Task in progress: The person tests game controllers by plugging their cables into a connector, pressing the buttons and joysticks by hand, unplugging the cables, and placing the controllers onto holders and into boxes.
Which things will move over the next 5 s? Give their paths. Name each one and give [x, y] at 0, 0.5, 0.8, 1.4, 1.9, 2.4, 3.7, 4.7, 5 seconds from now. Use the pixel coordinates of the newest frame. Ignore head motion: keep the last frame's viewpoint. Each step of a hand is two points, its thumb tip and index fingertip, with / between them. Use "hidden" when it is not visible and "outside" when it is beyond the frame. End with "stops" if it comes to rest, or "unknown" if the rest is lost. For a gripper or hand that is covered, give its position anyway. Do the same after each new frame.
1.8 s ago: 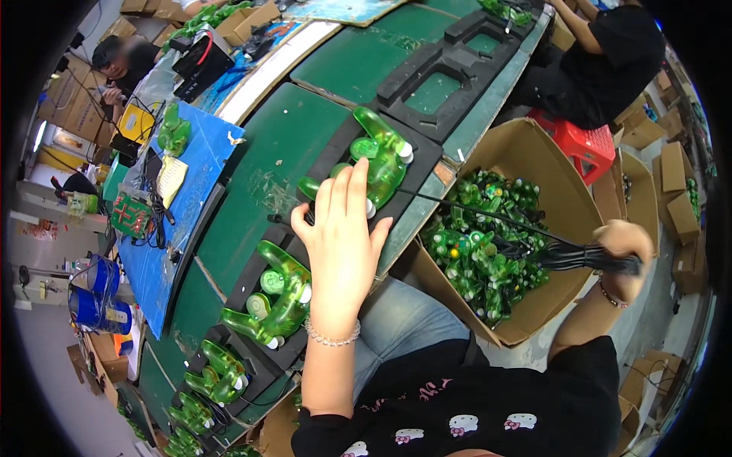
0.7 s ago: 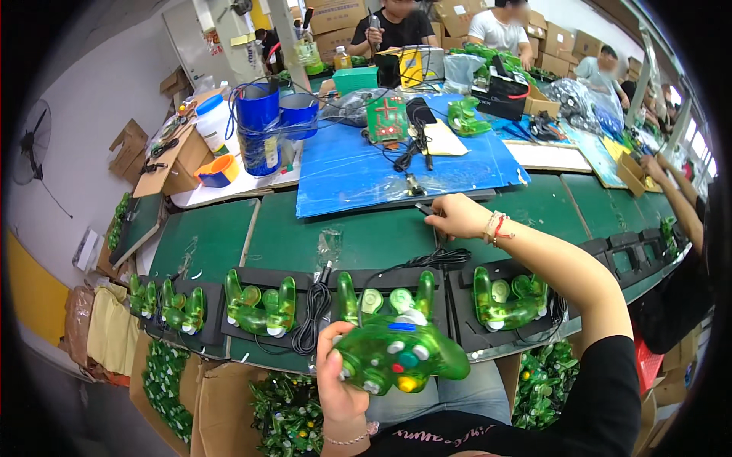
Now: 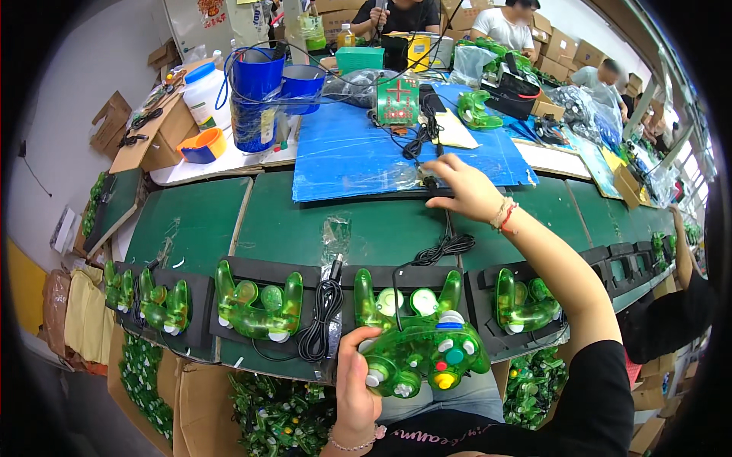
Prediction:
translucent green wired game controller: [423, 352] [429, 342] [496, 358] [519, 341] [528, 342] [517, 333] [502, 338] [498, 339] [512, 347]
left hand: [358, 353]/[372, 330] [331, 356]/[356, 327] [413, 376]/[435, 348] [457, 349]/[460, 327] [471, 344]/[464, 299] [514, 377]/[460, 307] [482, 373]/[447, 319] [486, 404]/[475, 350] [499, 420]/[492, 367]
right hand: [432, 201]/[434, 175] [505, 319]/[454, 267] [530, 366]/[508, 325] [524, 365]/[525, 314] [538, 367]/[543, 305] [548, 327]/[539, 299] [538, 330]/[506, 303] [487, 364]/[498, 285] [500, 377]/[506, 291]

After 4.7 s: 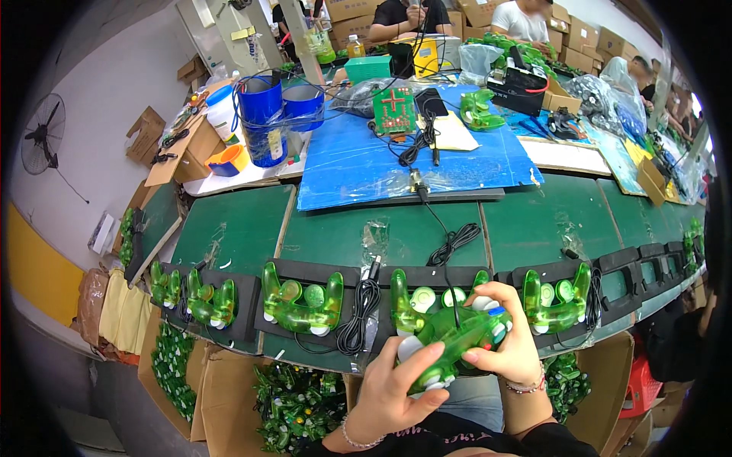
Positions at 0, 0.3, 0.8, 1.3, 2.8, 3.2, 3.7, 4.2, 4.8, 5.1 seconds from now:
translucent green wired game controller: [455, 339] [460, 348] [452, 343] [433, 342] [373, 332] [397, 323] [435, 337] [573, 411] hidden hidden
left hand: [453, 394]/[438, 346] [462, 410]/[451, 362] [422, 365]/[405, 314] [403, 352]/[401, 309] [358, 341]/[340, 312] [371, 343]/[350, 315] [425, 367]/[387, 312] outside outside/[589, 434] [556, 449]/[597, 406]
right hand: [462, 359]/[478, 291] [468, 372]/[482, 297] [469, 387]/[498, 305] [452, 380]/[480, 310] [394, 277]/[391, 236] [431, 239]/[433, 237] [460, 373]/[456, 292] [586, 428]/[601, 405] [590, 357]/[589, 356] [586, 349]/[593, 331]

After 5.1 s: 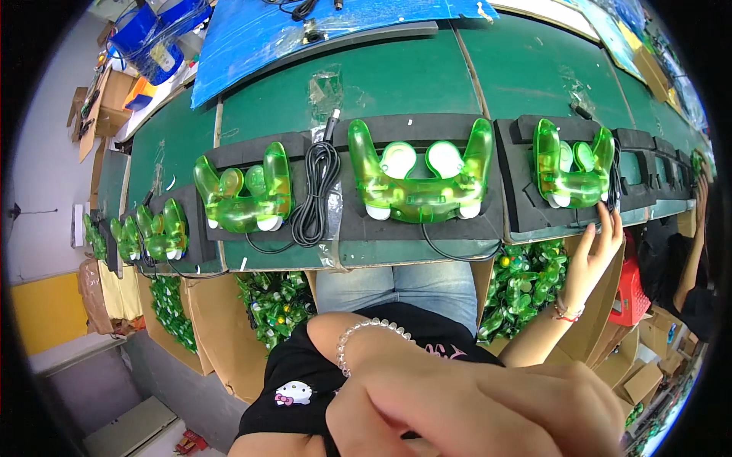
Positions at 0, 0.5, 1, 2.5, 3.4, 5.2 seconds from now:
translucent green wired game controller: [573, 181] [573, 181] [582, 177] [239, 238] [270, 221] [252, 216]
left hand: [582, 429]/[658, 360] [597, 345]/[647, 294] [558, 215]/[575, 171] [170, 258]/[178, 219] [187, 247]/[209, 211] [177, 248]/[199, 211]
right hand: [595, 226]/[603, 205] [606, 203]/[616, 196] [660, 313]/[673, 259] [294, 60]/[294, 21] [298, 71]/[307, 53] [265, 75]/[275, 54]

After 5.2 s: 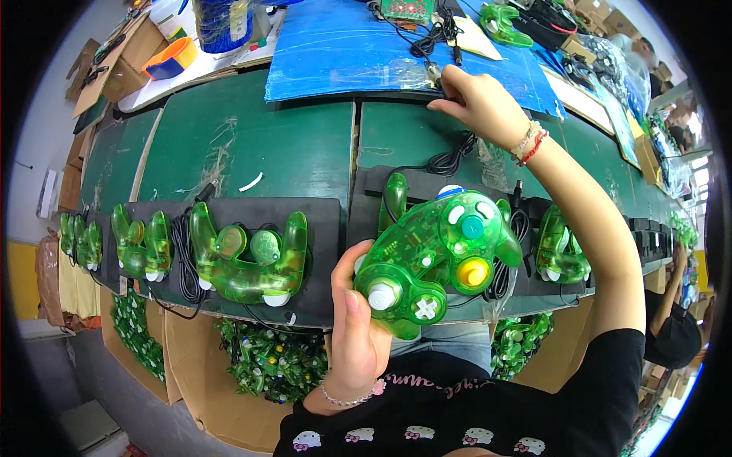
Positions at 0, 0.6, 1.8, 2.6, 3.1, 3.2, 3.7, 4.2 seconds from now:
translucent green wired game controller: [432, 258] [437, 258] [438, 280] [448, 278] [457, 279] [461, 280] [470, 261] [472, 274]
left hand: [344, 290]/[366, 240] [350, 287]/[372, 240] [342, 291]/[366, 257] [361, 290]/[381, 256] [370, 291]/[391, 255] [373, 291]/[392, 254] [379, 275]/[404, 234] [390, 285]/[402, 246]
right hand: [435, 107]/[454, 93] [483, 74]/[483, 71] [484, 42]/[482, 41] [484, 44]/[484, 43] [482, 42]/[484, 42] [487, 40]/[489, 40] [529, 69]/[528, 59] [478, 43]/[479, 44]

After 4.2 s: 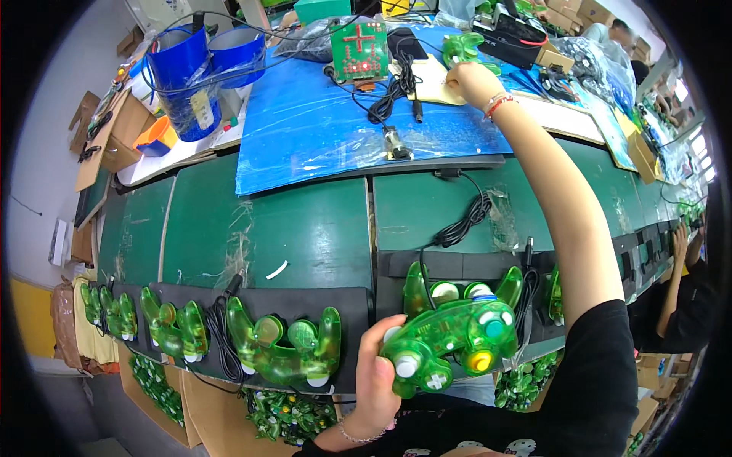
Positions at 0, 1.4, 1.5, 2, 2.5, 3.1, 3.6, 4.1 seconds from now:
translucent green wired game controller: [450, 339] [457, 335] [453, 334] [481, 371] [477, 373] [467, 407] [445, 377] [585, 368]
left hand: [378, 360]/[391, 318] [379, 360]/[403, 316] [378, 361]/[400, 315] [403, 407]/[416, 342] [411, 397]/[421, 344] [365, 411]/[405, 369] [364, 408]/[394, 356] [512, 417]/[504, 346]
right hand: [451, 84]/[452, 83] [535, 240]/[531, 236] [537, 323]/[530, 331] [544, 361]/[539, 359] [540, 367]/[532, 362] [424, 187]/[454, 184] [492, 216]/[491, 192] [595, 393]/[618, 316]

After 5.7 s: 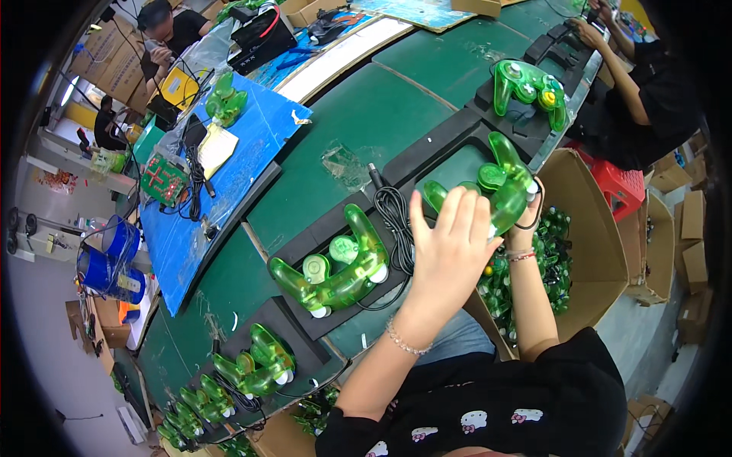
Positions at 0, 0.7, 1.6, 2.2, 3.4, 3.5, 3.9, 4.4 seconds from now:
translucent green wired game controller: [501, 197] [304, 242] [225, 364] [233, 359] [232, 368] [233, 369] [188, 414] [213, 424]
left hand: [490, 243]/[482, 201] [283, 273]/[249, 231] [202, 401]/[201, 373] [213, 400]/[211, 373] [215, 401]/[213, 373] [214, 401]/[212, 373] [209, 416]/[215, 381] [241, 456]/[250, 389]
right hand: [515, 193]/[526, 180] [630, 216]/[619, 191] [246, 233]/[263, 218] [232, 235]/[252, 231] [225, 254]/[207, 229] [227, 255]/[207, 232] [233, 417]/[210, 352] [334, 421]/[302, 342]

